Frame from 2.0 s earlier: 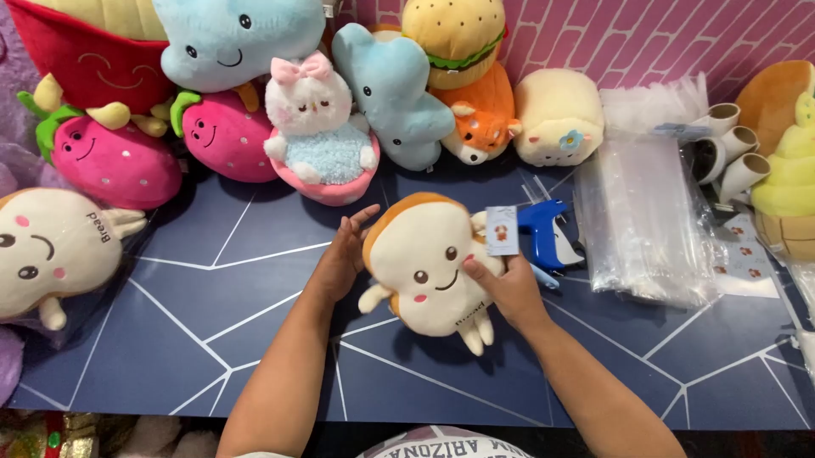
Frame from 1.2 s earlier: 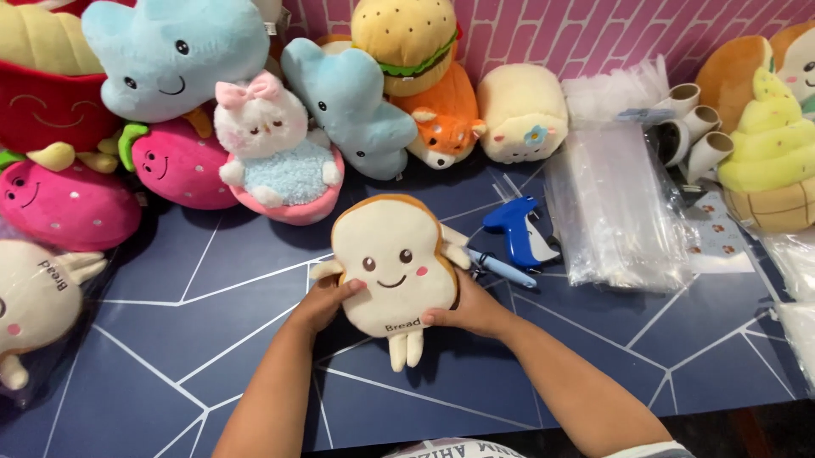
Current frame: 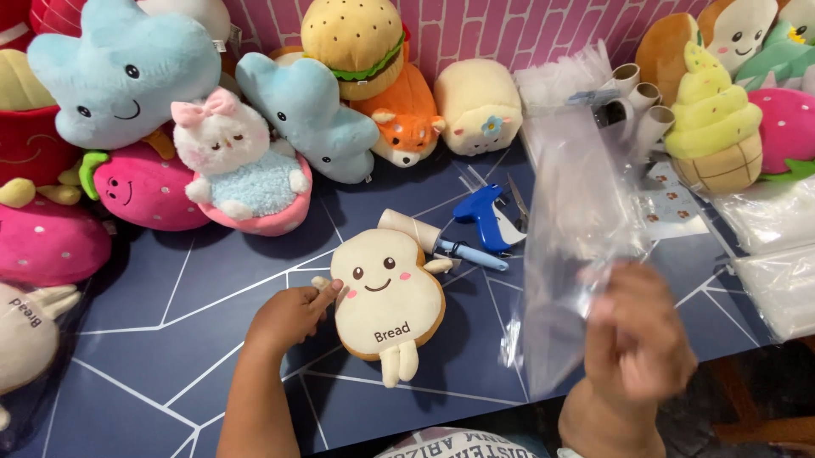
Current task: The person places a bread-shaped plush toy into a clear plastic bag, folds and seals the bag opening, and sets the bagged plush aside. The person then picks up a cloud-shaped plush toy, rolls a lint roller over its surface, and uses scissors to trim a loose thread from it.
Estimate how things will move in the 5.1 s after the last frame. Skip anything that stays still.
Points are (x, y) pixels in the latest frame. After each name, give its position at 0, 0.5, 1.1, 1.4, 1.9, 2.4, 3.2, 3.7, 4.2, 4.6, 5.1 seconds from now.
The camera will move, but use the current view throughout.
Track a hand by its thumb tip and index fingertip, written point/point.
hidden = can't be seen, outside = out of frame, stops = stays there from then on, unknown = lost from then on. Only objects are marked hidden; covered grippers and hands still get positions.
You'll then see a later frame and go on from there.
bread-shaped plush toy: (385, 296) (384, 298) (384, 298) (384, 298) (399, 301) (425, 294) (460, 349) (389, 368) (394, 374) (400, 376) (391, 387)
clear plastic bag: (576, 248) (368, 434) (208, 368) (230, 362) (179, 406) (185, 381) (237, 366) (266, 344) (276, 330) (299, 324) (337, 306)
left hand: (341, 282)/(318, 324) outside/(330, 440) (149, 423)/(110, 436) (157, 421)/outside (304, 397)/(262, 359) (305, 366)/(297, 352) (322, 365)/(319, 372) (316, 357)/(321, 358) (365, 374)/(354, 374) (375, 381)/(386, 361) (347, 440)/(304, 411)
right hand: (595, 313)/(600, 310) outside (375, 419)/(369, 337) (382, 410)/(369, 353) (416, 366)/(405, 325) (405, 314)/(405, 249) (466, 378)/(406, 275) (383, 385)/(339, 314) (361, 361)/(359, 299) (386, 303)/(384, 291) (433, 320)/(431, 318)

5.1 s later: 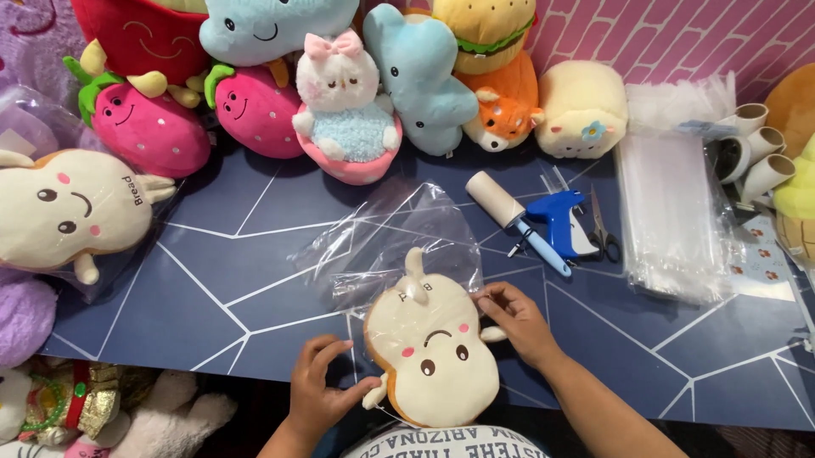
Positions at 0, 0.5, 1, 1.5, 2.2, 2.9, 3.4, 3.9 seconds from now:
bread-shaped plush toy: (430, 349) (408, 341) (410, 319) (408, 299) (396, 284) (385, 277) (396, 278) (396, 287)
clear plastic bag: (397, 261) (396, 267) (397, 274) (400, 275) (389, 275) (402, 287) (411, 293) (415, 292)
left hand: (378, 383)/(348, 344) (356, 346)/(350, 332) (347, 345)/(359, 333) (365, 351)/(364, 336) (418, 391)/(419, 387) (396, 376)/(403, 353) (362, 295)/(355, 253) (335, 280)/(320, 249)
right hand: (483, 301)/(480, 299) (473, 361)/(456, 302) (481, 331)/(468, 301) (464, 337)/(475, 299) (457, 326)/(481, 271) (477, 316)/(516, 269) (454, 346)/(433, 314) (386, 309)/(374, 278)

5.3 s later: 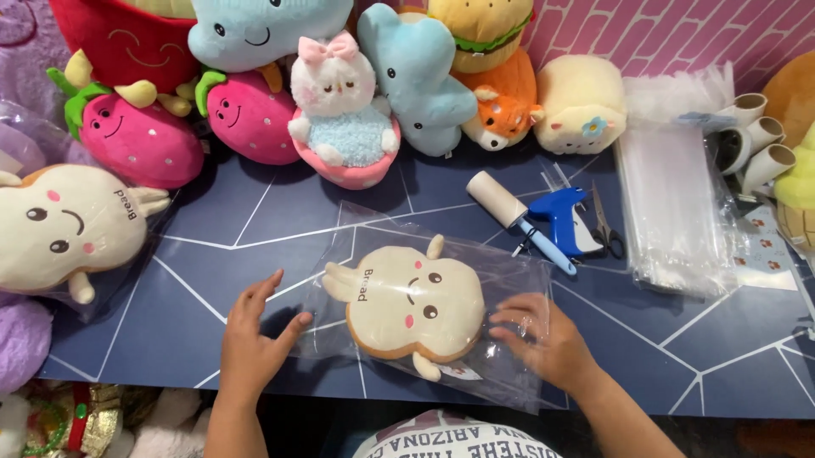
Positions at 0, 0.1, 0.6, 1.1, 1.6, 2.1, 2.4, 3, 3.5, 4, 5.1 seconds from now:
bread-shaped plush toy: (414, 304) (414, 304) (405, 302) (401, 299) (401, 304) (401, 304) (398, 301) (395, 300) stops
left hand: (312, 318)/(286, 274) (335, 335)/(316, 293) (418, 381)/(419, 317) (414, 372)/(412, 302) (404, 371)/(406, 296) (402, 370)/(405, 297) (405, 373)/(407, 300) (408, 360)/(404, 301) (414, 362)/(408, 295) (416, 365)/(409, 297) (410, 356)/(402, 296)
right hand: (500, 334)/(493, 321) (544, 324)/(526, 321) (486, 339)/(469, 304) (457, 376)/(457, 350) (460, 367)/(436, 359) (450, 357)/(439, 341) (422, 338)/(417, 323) (471, 345)/(449, 321) (516, 338)/(497, 334) (438, 344)/(462, 357) (403, 344)/(401, 318)

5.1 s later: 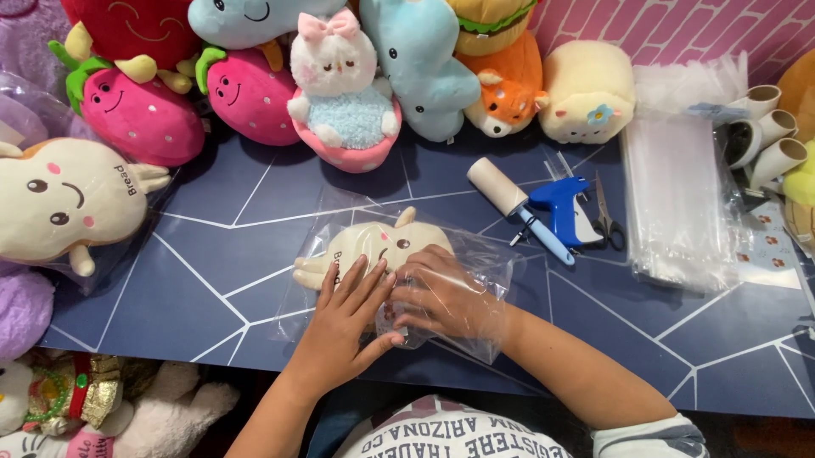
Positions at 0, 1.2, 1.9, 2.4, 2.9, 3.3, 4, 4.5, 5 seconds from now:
bread-shaped plush toy: (387, 275) (378, 273) (370, 284) (425, 224) (440, 221) (448, 223) (467, 234) (466, 244) (466, 282)
clear plastic bag: (401, 280) (387, 274) (372, 282) (427, 209) (442, 200) (452, 204) (466, 212) (468, 221) (463, 245)
left hand: (401, 336)/(395, 275) (416, 323)/(396, 267) (337, 198)/(338, 213) (333, 160)/(324, 164) (361, 121)/(359, 116) (348, 112)/(370, 129) (381, 175)/(349, 152) (378, 161)/(339, 162) (340, 252)/(347, 250)
right hand: (394, 323)/(394, 297) (498, 313)/(506, 275) (435, 224)/(429, 210) (535, 150)/(515, 142) (549, 131)/(537, 129) (583, 128)/(566, 135) (589, 135)/(598, 134) (558, 188)/(561, 157) (534, 213)/(525, 179)

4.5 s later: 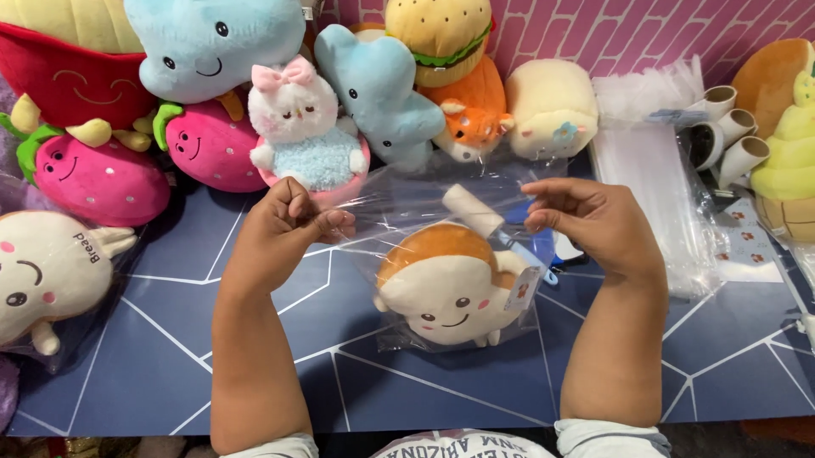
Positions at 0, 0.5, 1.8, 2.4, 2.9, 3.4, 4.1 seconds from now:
bread-shaped plush toy: (443, 285) (448, 324) (451, 334) (455, 336) (457, 340) (455, 336) (452, 326)
clear plastic bag: (443, 261) (442, 286) (447, 316) (446, 308) (455, 310) (453, 307) (446, 300)
left hand: (344, 211)/(303, 217) (316, 305)/(324, 302) (351, 345)/(342, 339) (348, 360)/(329, 332) (344, 350)/(328, 330) (342, 345)/(325, 319) (337, 336)/(335, 336)
right hand: (529, 217)/(528, 186) (508, 247)/(496, 212) (549, 261)/(546, 280) (552, 263)/(552, 250) (562, 277)/(564, 256) (553, 283)/(547, 260) (529, 246)/(529, 246)

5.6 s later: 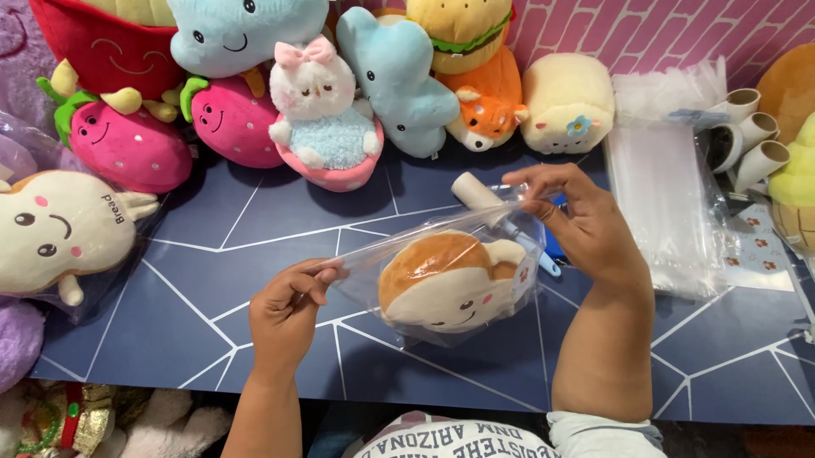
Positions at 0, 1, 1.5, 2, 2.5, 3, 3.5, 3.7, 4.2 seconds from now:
bread-shaped plush toy: (444, 282) (452, 290) (452, 284) (451, 286) (443, 287) (428, 315) (407, 320) stops
clear plastic bag: (442, 267) (445, 274) (449, 271) (448, 276) (444, 279) (422, 313) (399, 321) stops
left hand: (333, 273)/(327, 295) (352, 284)/(337, 251) (363, 293)/(356, 263) (358, 288)/(361, 268) (353, 284)/(355, 285) (337, 334)/(355, 316) (331, 314)/(339, 318) (330, 312)/(340, 316) (329, 307)/(340, 293)
right hand: (522, 199)/(524, 197) (549, 207)/(524, 210) (520, 208)/(502, 191) (505, 229)/(502, 202) (498, 213)/(499, 217) (383, 225)/(385, 223) (330, 251)/(327, 245) (323, 240)/(322, 229) (316, 223)/(322, 207)

